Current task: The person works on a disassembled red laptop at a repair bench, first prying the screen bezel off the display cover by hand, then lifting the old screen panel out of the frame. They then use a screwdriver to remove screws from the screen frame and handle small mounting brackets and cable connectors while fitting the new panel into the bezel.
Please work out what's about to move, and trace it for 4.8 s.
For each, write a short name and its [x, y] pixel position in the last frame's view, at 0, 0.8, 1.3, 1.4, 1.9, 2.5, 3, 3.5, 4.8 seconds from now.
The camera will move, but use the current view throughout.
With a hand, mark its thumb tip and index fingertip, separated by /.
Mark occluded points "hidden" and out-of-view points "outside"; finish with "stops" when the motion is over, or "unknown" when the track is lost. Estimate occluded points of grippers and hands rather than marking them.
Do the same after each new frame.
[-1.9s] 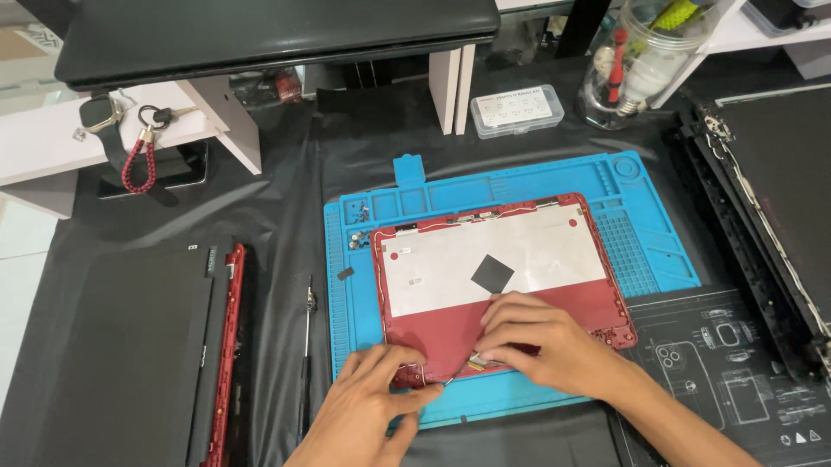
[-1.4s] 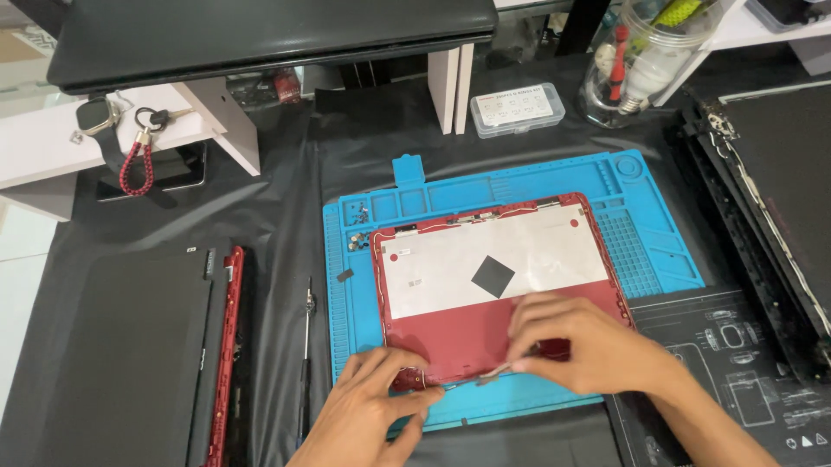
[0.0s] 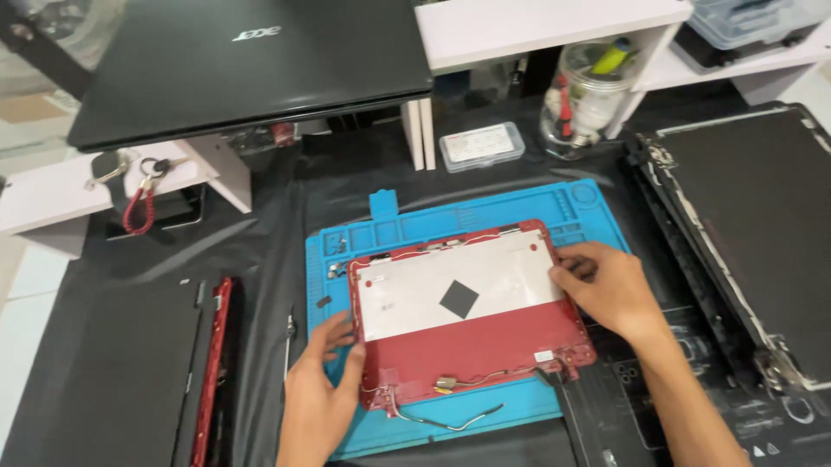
red laptop display cover: [467, 315] [465, 296] [468, 289] stops
black LCD screen panel: [127, 379] [127, 379] [127, 379] [127, 379] [127, 379] [116, 417] [100, 409] [199, 364] [460, 278]
left hand: [356, 346]/[344, 315] [358, 327]/[345, 300] [324, 342]/[319, 339] [269, 370]/[267, 378] outside outside outside outside [365, 288]/[343, 265]
right hand: [555, 272]/[561, 254] [554, 267]/[560, 235] [551, 255]/[550, 223] [525, 264]/[524, 236] [194, 308]/[189, 287] [187, 290]/[185, 271] [165, 286]/[169, 272] [335, 269]/[323, 255] [561, 277]/[564, 268]

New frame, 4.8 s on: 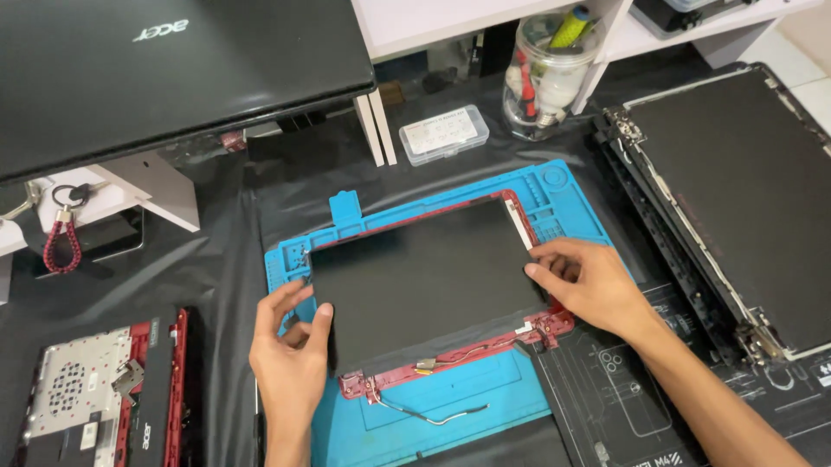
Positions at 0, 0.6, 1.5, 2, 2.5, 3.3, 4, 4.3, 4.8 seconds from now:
left hand: [324, 309]/[297, 286] [327, 311]/[317, 296] [325, 313]/[314, 300] [334, 320]/[319, 309] [339, 321]/[328, 311] [364, 331]/[354, 320] [337, 346]/[347, 331] [338, 355]/[348, 320] [343, 358]/[347, 322]
right hand: [530, 272]/[533, 261] [525, 272]/[526, 255] [454, 392]/[442, 361] [459, 394]/[443, 363] [473, 389]/[447, 364] [469, 386]/[447, 362] [459, 388]/[438, 364] stops

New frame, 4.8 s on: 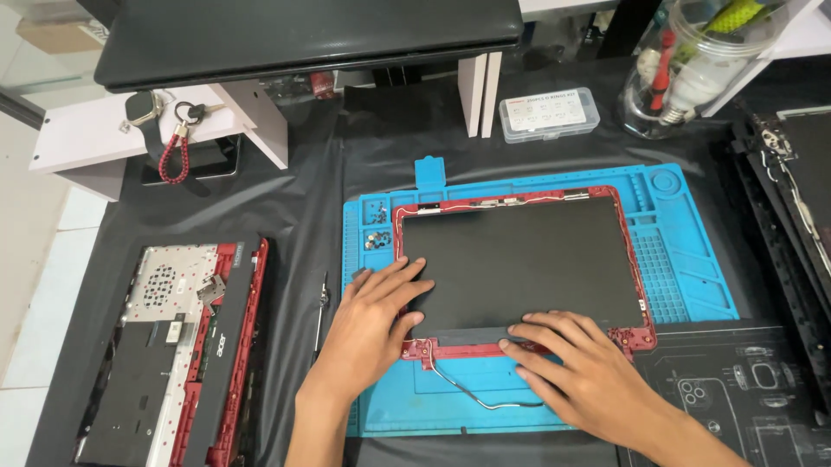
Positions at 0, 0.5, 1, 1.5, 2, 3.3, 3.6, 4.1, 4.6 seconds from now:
black screwdriver with blue cap: [319, 331] [318, 342] [404, 311] [484, 239] [323, 171] [558, 235] [564, 234] [568, 233] [573, 235]
left hand: [417, 317]/[427, 284] [326, 367]/[300, 371] [378, 315]/[377, 303] [458, 247]/[455, 235] [314, 159]/[309, 167] [535, 205]/[519, 219] [541, 208]/[525, 220] [542, 208]/[526, 220] [549, 214]/[530, 223]
right hand: [524, 375]/[508, 346] [527, 375]/[509, 345] [567, 324]/[564, 278] [584, 319]/[576, 278] [581, 306]/[569, 286] [571, 337]/[564, 319] [573, 332]/[567, 322] [571, 331]/[569, 324] [574, 329]/[579, 323]

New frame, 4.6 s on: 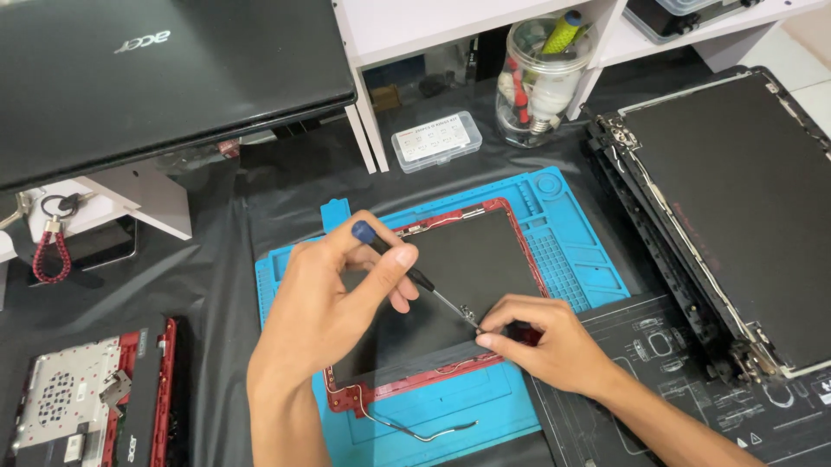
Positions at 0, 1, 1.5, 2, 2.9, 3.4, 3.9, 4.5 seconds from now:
black screwdriver with blue cap: [415, 276] [533, 252] [563, 267] [582, 278] hidden hidden hidden hidden
left hand: [409, 252]/[399, 262] [551, 243]/[524, 240] [577, 252]/[540, 252] [592, 283]/[574, 266] [589, 301]/[596, 259] [595, 303]/[628, 247] [593, 290]/[585, 267] [588, 318]/[616, 235]
right hand: [483, 342]/[487, 334] [561, 261]/[556, 253] [558, 319]/[548, 282] [558, 323]/[557, 285] [560, 323]/[550, 278] [561, 321]/[545, 283] [559, 318]/[550, 279] [555, 320]/[548, 272]

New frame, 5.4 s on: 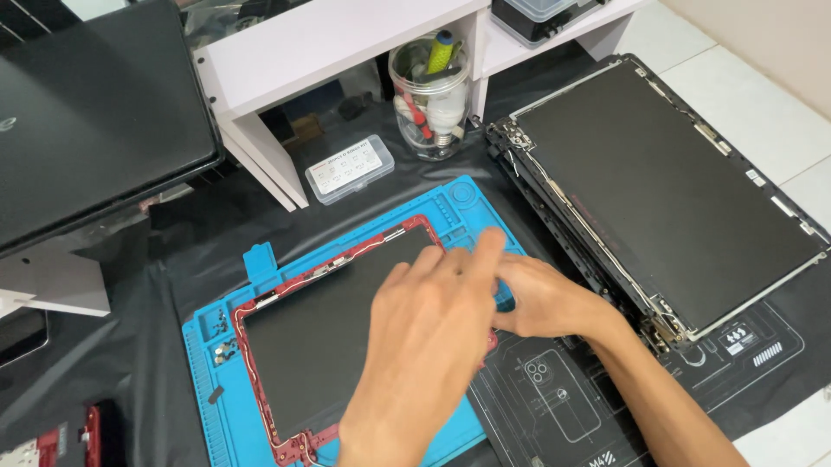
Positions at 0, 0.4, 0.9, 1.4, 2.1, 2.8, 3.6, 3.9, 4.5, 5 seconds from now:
black screwdriver with blue cap: hidden hidden hidden hidden [178, 317] [98, 332] [319, 289] [331, 286] [344, 289] [332, 294]
left hand: [479, 308]/[489, 243] [485, 301]/[494, 259] [472, 307]/[487, 255] [469, 329]/[476, 264] [166, 308]/[163, 304] [78, 320]/[81, 328] [309, 256]/[314, 271] [319, 257]/[326, 271] [339, 256]/[339, 273] [330, 254]/[335, 270]
right hand: [485, 326]/[474, 286] [491, 316]/[470, 287] [486, 322]/[467, 280] [487, 323]/[462, 274] [471, 319]/[457, 285] [469, 319]/[457, 286] [460, 317]/[448, 297] [460, 322]/[450, 308] [460, 323]/[454, 310] [457, 321]/[447, 309]

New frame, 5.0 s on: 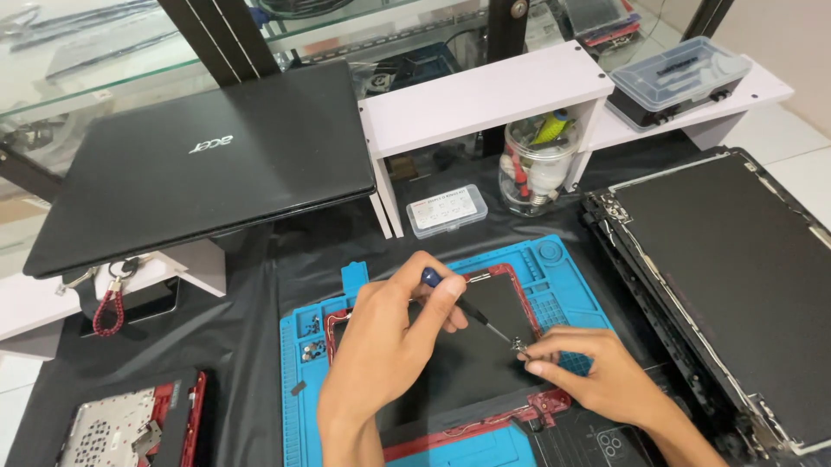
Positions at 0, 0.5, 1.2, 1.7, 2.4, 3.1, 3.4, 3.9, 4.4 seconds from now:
black screwdriver with blue cap: [473, 313] [468, 328] outside outside outside outside outside outside outside
small metal hinge bracket: [147, 437] [147, 437] [147, 437] [147, 437] [151, 433] [146, 417] [137, 410] [350, 395] [450, 363]
left hand: [459, 280]/[452, 295] [453, 293]/[447, 303] outside outside outside outside outside [313, 460]/[299, 440] [440, 369]/[436, 361]
right hand: [533, 370]/[524, 356] [533, 371]/[529, 360] [495, 438]/[473, 397] [217, 446]/[208, 414] [155, 433]/[153, 416] [146, 441]/[149, 403] [138, 416]/[139, 402] [353, 403]/[350, 391] [467, 368]/[453, 353]

